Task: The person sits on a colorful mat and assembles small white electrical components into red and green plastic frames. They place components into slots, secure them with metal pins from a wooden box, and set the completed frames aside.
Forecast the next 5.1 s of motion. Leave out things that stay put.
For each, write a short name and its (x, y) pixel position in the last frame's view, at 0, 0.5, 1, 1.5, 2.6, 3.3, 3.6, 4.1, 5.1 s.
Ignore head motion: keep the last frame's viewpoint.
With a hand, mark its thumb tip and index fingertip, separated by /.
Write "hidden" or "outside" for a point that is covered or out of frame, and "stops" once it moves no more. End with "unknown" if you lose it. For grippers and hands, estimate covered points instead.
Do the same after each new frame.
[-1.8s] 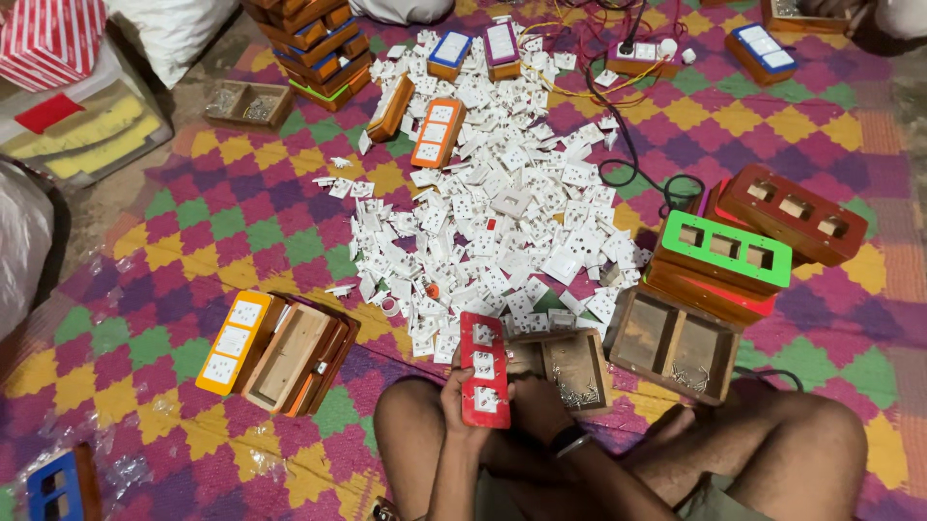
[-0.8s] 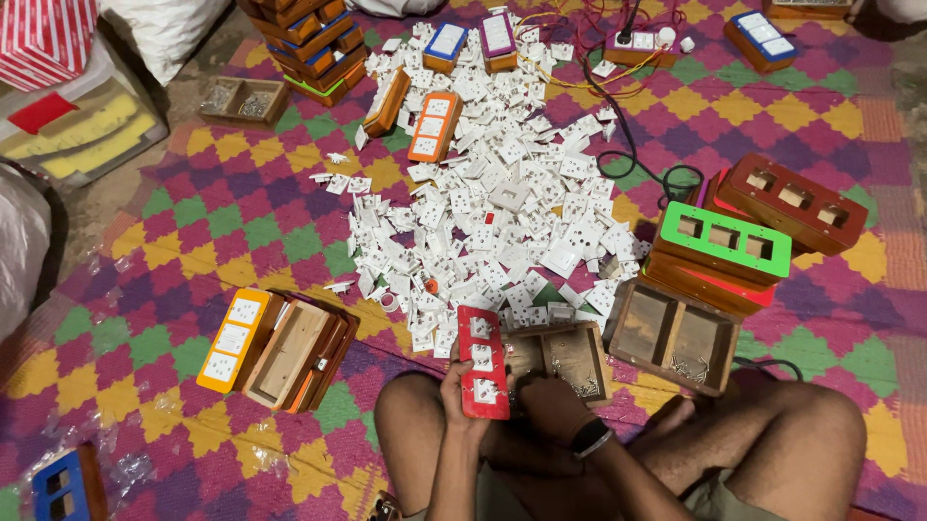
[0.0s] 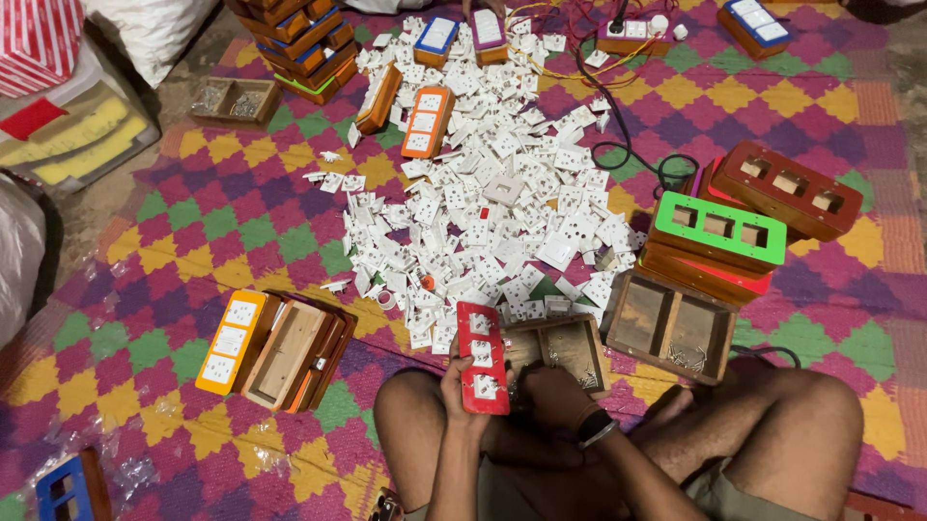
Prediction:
red faceplate with three white sockets: (482, 357) (482, 356) (506, 332) (515, 327) (507, 328) (508, 332) (508, 333) (538, 322) (357, 280)
left hand: (468, 361)/(467, 330) (470, 356)/(469, 324) (498, 330)/(506, 295) (507, 325)/(514, 297) (499, 327)/(507, 300) (500, 331)/(507, 303) (501, 331)/(507, 304) (544, 332)/(538, 306) (382, 287)/(357, 250)
right hand: (533, 403)/(532, 397) (525, 374)/(521, 369) (523, 313)/(523, 309) (527, 302)/(526, 299) (516, 304)/(517, 298) (519, 293)/(526, 296) (518, 300)/(525, 301) (589, 297)/(592, 294) (592, 295)/(595, 289)

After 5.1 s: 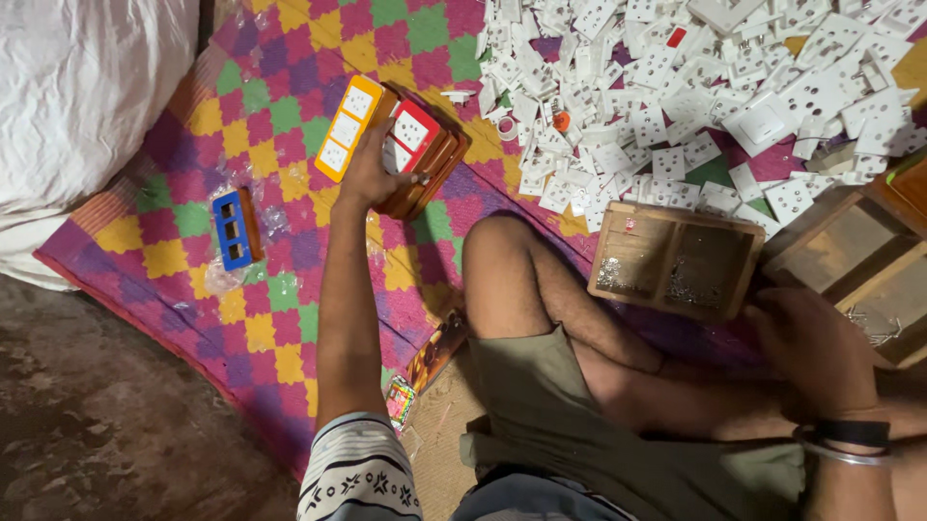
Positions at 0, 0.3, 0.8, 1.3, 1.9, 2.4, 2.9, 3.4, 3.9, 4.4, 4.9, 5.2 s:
red faceplate with three white sockets: (401, 148) (394, 142) (362, 161) stops
green three-slot faceplate: outside outside outside outside (621, 289) (459, 154) (338, 95) (500, 203) (650, 364) (652, 323) (658, 305) (578, 192)
rectangular wooden switch box: outside outside outside outside (644, 304) (457, 163) (341, 105) (323, 115) stops
left hand: (421, 178)/(394, 110) (423, 170)/(389, 110) (524, 150)/(501, 91) outside (618, 340)/(662, 256) (450, 174)/(466, 128) (324, 105)/(332, 60) (474, 203)/(490, 182) (665, 405)/(719, 410) (593, 331)/(620, 311) (576, 299)/(616, 277) (486, 211)/(518, 182)
right hand: (754, 311)/(766, 298) (751, 314)/(758, 298) (719, 308)/(729, 293) (821, 317)/(822, 316) (699, 377)/(722, 286) (673, 342)/(706, 265) (662, 325)/(680, 280) (661, 333)/(659, 302) (724, 345)/(702, 337) (741, 321)/(729, 303) (714, 322)/(709, 307) (676, 198)/(675, 200)

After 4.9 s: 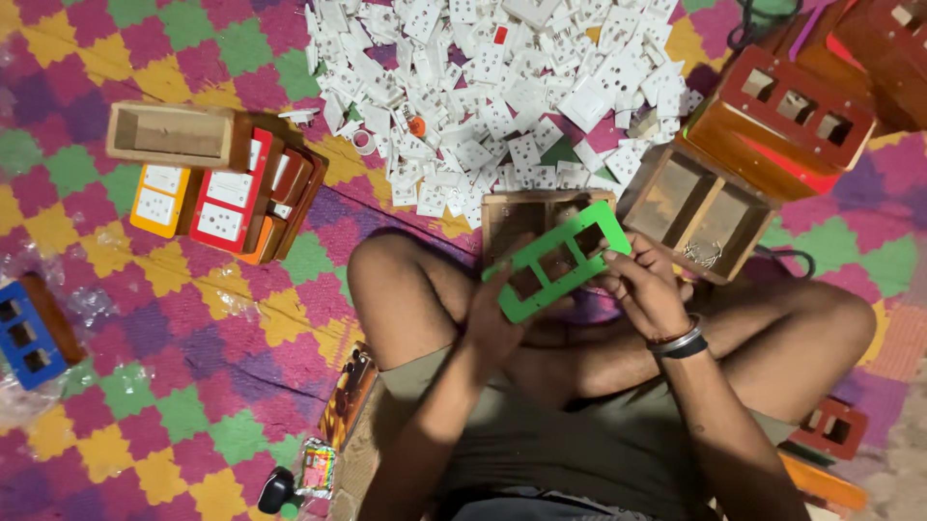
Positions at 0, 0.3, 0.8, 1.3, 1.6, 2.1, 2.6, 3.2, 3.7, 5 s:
green three-slot faceplate: (558, 262) (452, 177) (437, 167) (550, 229) (566, 249) (581, 275) (506, 230) (531, 235) (543, 242) (541, 246)
white socket module: hidden hidden hidden (557, 256) (560, 282) (544, 293) (479, 255) (501, 260) (513, 265) (511, 268)
left hand: (503, 264)/(529, 238) (396, 204)/(419, 171) (391, 190)/(410, 157) (499, 233)/(531, 203) (519, 251)/(547, 224) (524, 261)/(559, 248) (477, 254)/(477, 211) (493, 256)/(502, 216) (510, 260)/(518, 221) (509, 263)/(515, 227)
right hand: (613, 255)/(606, 244) (560, 158)/(559, 161) (515, 104)/(530, 106) (573, 272)/(578, 257) (577, 296)/(575, 267) (555, 294)/(550, 275) (591, 259)/(592, 247) (573, 264)/(568, 262) (533, 292)/(529, 285) (523, 288)/(546, 295)

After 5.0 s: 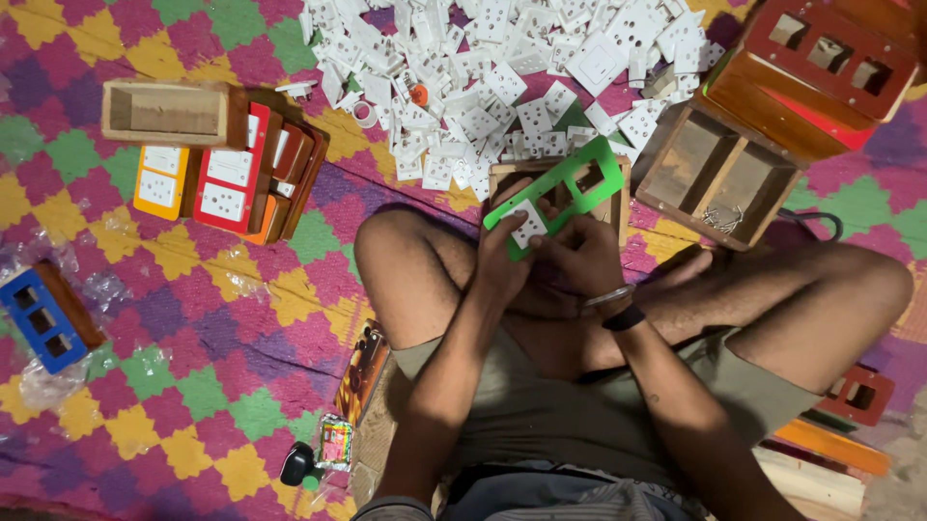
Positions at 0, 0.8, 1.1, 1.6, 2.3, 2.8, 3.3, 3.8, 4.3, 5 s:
green three-slot faceplate: (555, 198) (551, 195) (553, 195) (552, 201) (537, 206) (543, 211) stops
white socket module: (524, 223) (518, 217) (521, 217) (520, 220) (505, 218) stops
left hand: (521, 217)/(527, 181) (496, 199)/(519, 176) (496, 192)/(523, 174) (506, 199)/(523, 179) (502, 199)/(479, 185) (546, 220)/(536, 203) (574, 236)/(572, 232) (567, 240)/(566, 232) (566, 237)/(562, 236) (568, 217)/(572, 201)
right hand: (536, 243)/(560, 250) (579, 218)/(587, 214) (586, 219)/(595, 221) (592, 230)/(592, 223) (614, 222)/(611, 215) (596, 237)/(591, 230) (589, 234)/(587, 227) (577, 235)/(573, 242) (573, 240)/(570, 241) (579, 244)/(575, 244)

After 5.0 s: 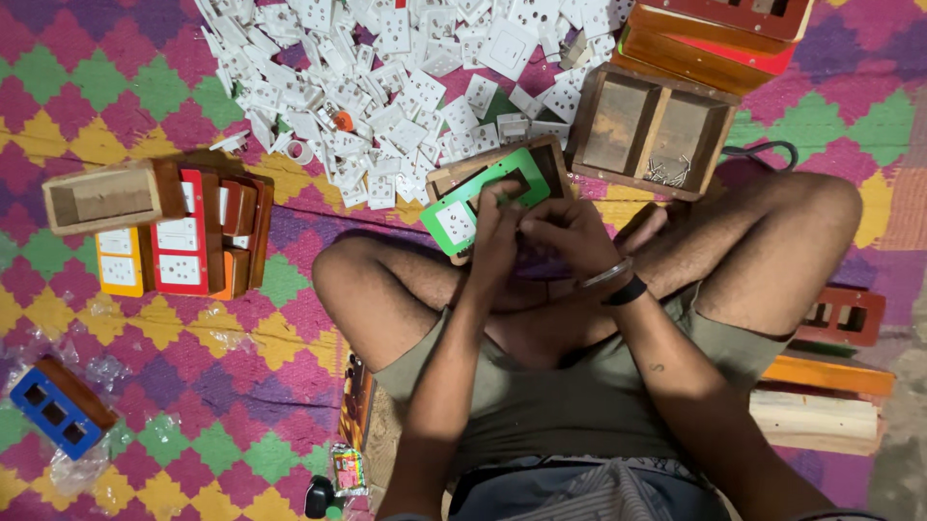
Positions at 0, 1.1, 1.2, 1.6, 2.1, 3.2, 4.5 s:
green three-slot faceplate: (485, 200) (485, 200) (485, 200) (485, 200) (486, 201) (512, 207) (469, 150)
white socket module: (456, 221) (456, 221) (456, 221) (456, 221) (456, 222) (487, 233) (453, 193)
left hand: (513, 200)/(515, 183) (513, 208)/(528, 198) (512, 209)/(528, 200) (507, 207)/(526, 200) (463, 220)/(435, 194) (502, 249)/(472, 204) (443, 208)/(430, 183)
right hand: (525, 225)/(523, 225) (526, 222)/(525, 223) (526, 219)/(523, 223) (523, 222)/(521, 226) (534, 212)/(536, 210) (484, 234)/(488, 227) (524, 188)/(525, 191)

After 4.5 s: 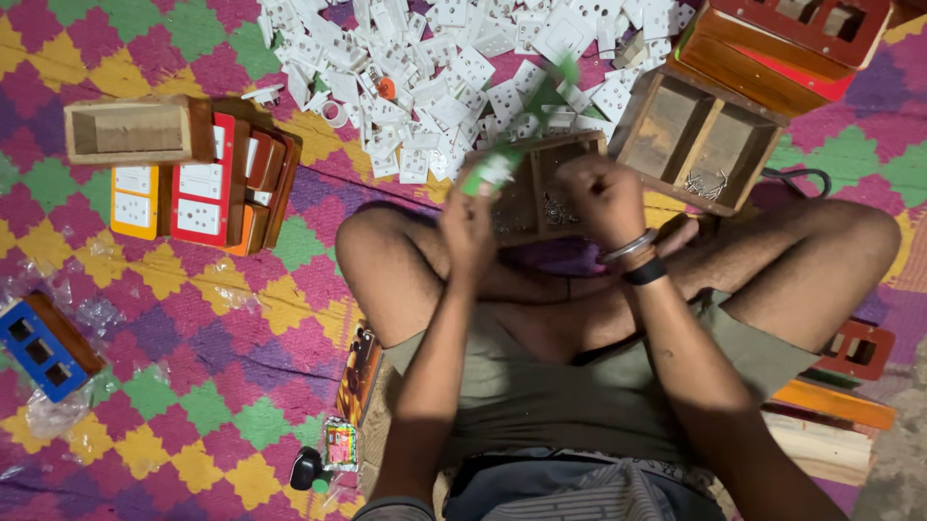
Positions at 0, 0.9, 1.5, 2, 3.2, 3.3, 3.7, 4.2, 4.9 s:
green three-slot faceplate: (521, 127) (457, 112) (464, 117) (466, 120) (493, 123) (492, 122) (492, 128) stops
white socket module: (495, 171) (449, 157) (456, 161) (457, 163) (479, 167) (478, 166) (478, 170) stops
left hand: (483, 184)/(475, 156) (439, 167)/(438, 152) (447, 171)/(444, 155) (448, 172)/(446, 158) (469, 181)/(465, 162) stops
right hand: (567, 176)/(567, 179) (483, 229)/(491, 220) (481, 219)/(487, 218) (475, 222)/(484, 212) (494, 170)/(497, 165) (493, 172)/(496, 168) (491, 182)/(499, 177) stops

